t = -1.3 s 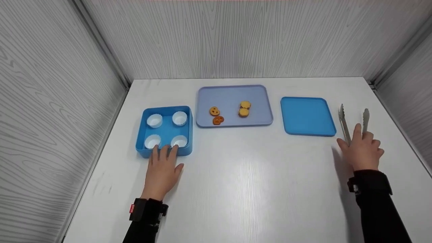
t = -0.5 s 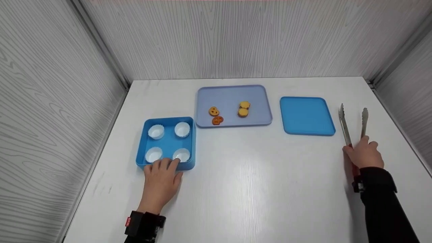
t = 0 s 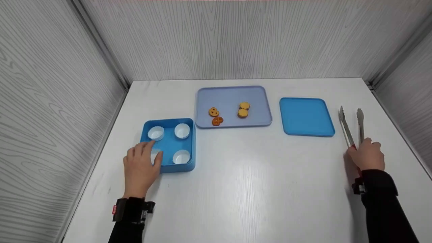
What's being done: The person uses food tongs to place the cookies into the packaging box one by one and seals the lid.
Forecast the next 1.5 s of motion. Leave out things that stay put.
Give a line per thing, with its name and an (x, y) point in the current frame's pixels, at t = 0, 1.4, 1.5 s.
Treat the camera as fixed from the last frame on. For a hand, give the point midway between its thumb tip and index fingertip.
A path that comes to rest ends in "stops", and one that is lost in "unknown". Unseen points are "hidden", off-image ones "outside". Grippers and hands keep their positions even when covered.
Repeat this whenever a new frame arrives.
blue square box with white paper cups: (167, 144) (179, 157) (182, 157)
metal tongs with red handles: (354, 132) (352, 119) (351, 118)
right hand: (353, 145) (352, 136) (351, 135)

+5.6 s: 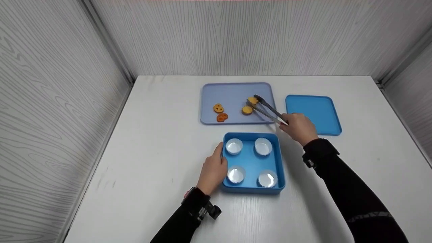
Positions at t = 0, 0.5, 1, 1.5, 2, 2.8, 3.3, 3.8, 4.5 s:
metal tongs with red handles: (269, 112) (271, 113) (281, 117) (292, 129) (296, 140) (292, 146) stops
round yellow cookie: (252, 101) (254, 101) (260, 103) (265, 115) (265, 130) (260, 140) (260, 140) (261, 142) (261, 144)
right hand: (277, 123) (280, 122) (291, 127) (309, 140) (316, 146) (309, 151) (306, 149) (305, 149) (310, 150)

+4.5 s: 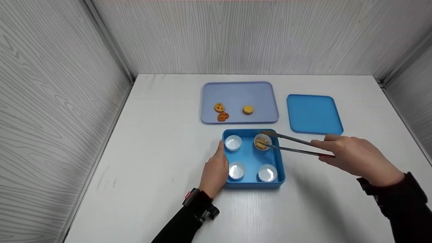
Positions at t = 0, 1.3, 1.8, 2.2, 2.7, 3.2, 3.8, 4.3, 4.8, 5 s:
metal tongs with red handles: (295, 145) (292, 139) (288, 117) (280, 114) (270, 116) (269, 117) (270, 117) (270, 118) stops
right hand: (312, 150) (309, 144) (307, 129) (297, 128) (285, 128) (283, 129) (283, 128) (285, 130) stops

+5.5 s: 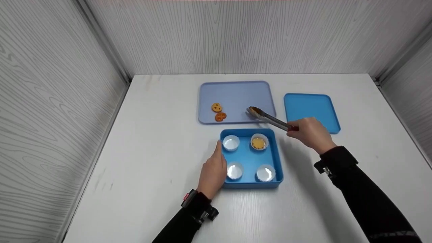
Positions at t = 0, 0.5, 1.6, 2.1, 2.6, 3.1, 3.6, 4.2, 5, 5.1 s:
metal tongs with red handles: (271, 119) (276, 121) (270, 127) (266, 143) (259, 142) (256, 142) (256, 143) (259, 144) (260, 140) (260, 140)
round yellow cookie: (253, 112) (258, 114) (243, 116) (237, 138) (232, 140) (232, 140) (231, 142) (231, 143) (229, 145) (231, 154)
right hand: (285, 130) (290, 132) (288, 134) (285, 145) (277, 144) (275, 143) (275, 144) (280, 146) (281, 142) (281, 141)

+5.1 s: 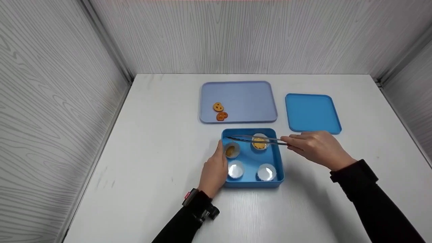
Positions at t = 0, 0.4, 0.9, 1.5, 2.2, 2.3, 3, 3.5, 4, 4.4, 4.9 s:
metal tongs with red handles: (261, 140) (265, 139) (275, 129) (262, 116) (246, 116) (246, 117) (260, 112) (256, 116) (257, 116) (260, 115) (270, 115)
brown pretzel-shaped cookie: (222, 116) (222, 116) (222, 116) (222, 116) (220, 116) (221, 116) (235, 110) (235, 109) (236, 109) (239, 108) (244, 104)
right hand: (282, 141) (285, 141) (291, 133) (277, 123) (258, 123) (258, 123) (272, 121) (269, 125) (269, 124) (273, 123) (284, 123)

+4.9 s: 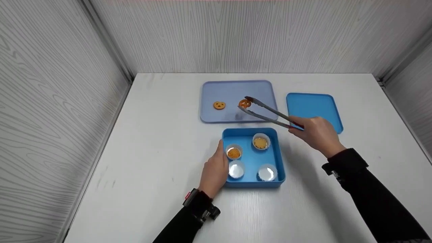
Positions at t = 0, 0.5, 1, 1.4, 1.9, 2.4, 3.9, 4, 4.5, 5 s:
metal tongs with red handles: (271, 115) (295, 131) (305, 141) (309, 150) (311, 159) (314, 165) (310, 161) (309, 158) (300, 133) (283, 116)
brown pretzel-shaped cookie: (245, 104) (259, 118) (265, 130) (264, 143) (265, 156) (268, 166) (261, 172) stops
right hand: (285, 122) (313, 138) (327, 148) (332, 154) (335, 161) (335, 164) (331, 161) (331, 158) (319, 138) (301, 122)

